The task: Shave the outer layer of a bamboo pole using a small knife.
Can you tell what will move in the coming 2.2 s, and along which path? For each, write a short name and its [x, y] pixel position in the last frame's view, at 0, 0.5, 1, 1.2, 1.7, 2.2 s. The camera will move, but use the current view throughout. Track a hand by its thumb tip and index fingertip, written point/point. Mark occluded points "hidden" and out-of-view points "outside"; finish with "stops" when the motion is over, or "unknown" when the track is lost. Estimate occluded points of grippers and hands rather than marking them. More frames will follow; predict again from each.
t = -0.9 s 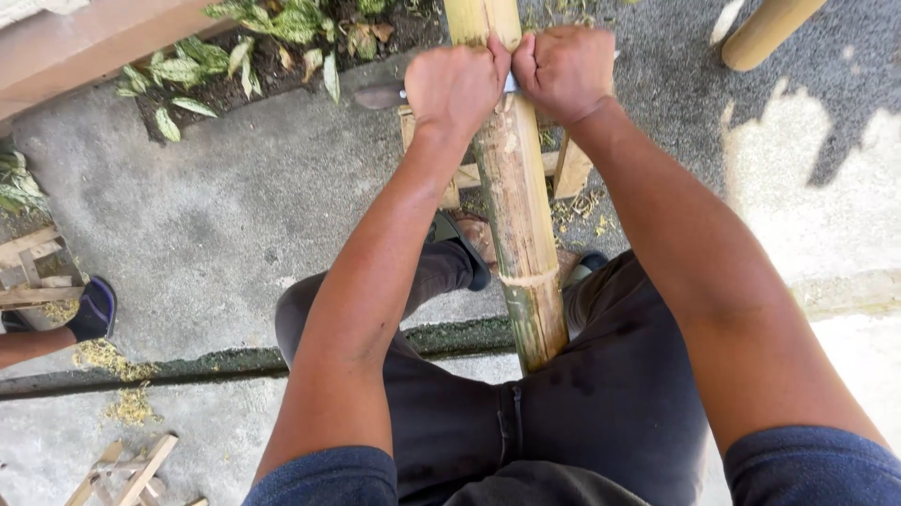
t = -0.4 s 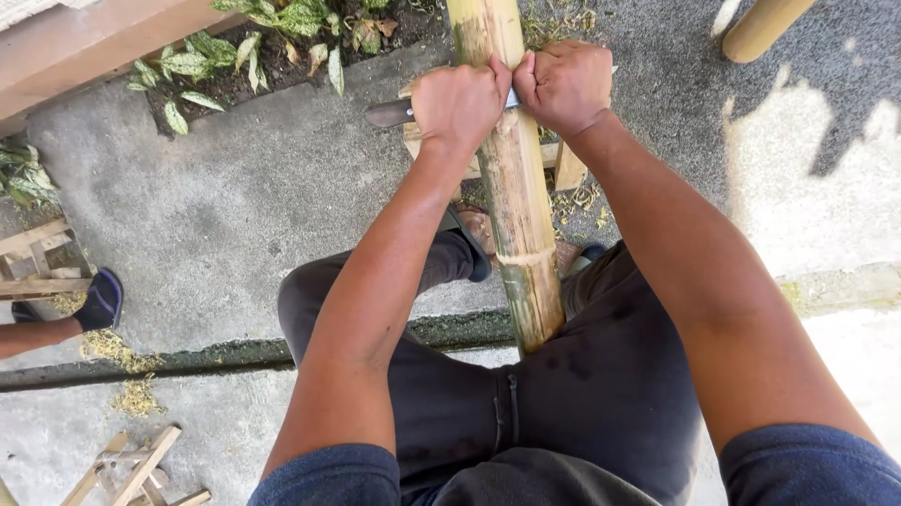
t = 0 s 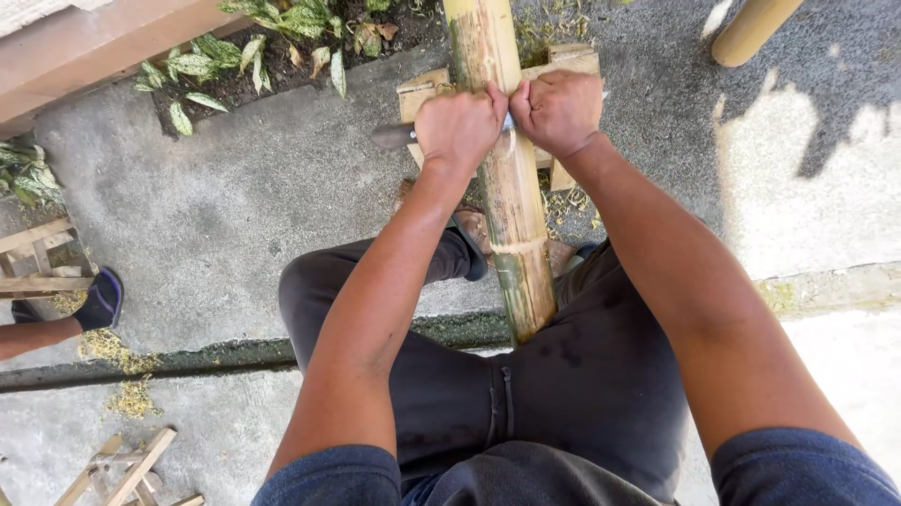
small knife with dark handle: [483, 124] [483, 177] [490, 226] [490, 239] [490, 255] [480, 34]
left hand: [493, 84]/[478, 128] [493, 140]/[475, 177] [498, 192]/[479, 220] [494, 204]/[480, 239] [496, 222]/[481, 247] outside/[473, 38]
right hand: [519, 83]/[533, 108] [516, 138]/[531, 161] [519, 189]/[537, 211] [520, 204]/[535, 223] [515, 219]/[536, 235] outside/[537, 14]

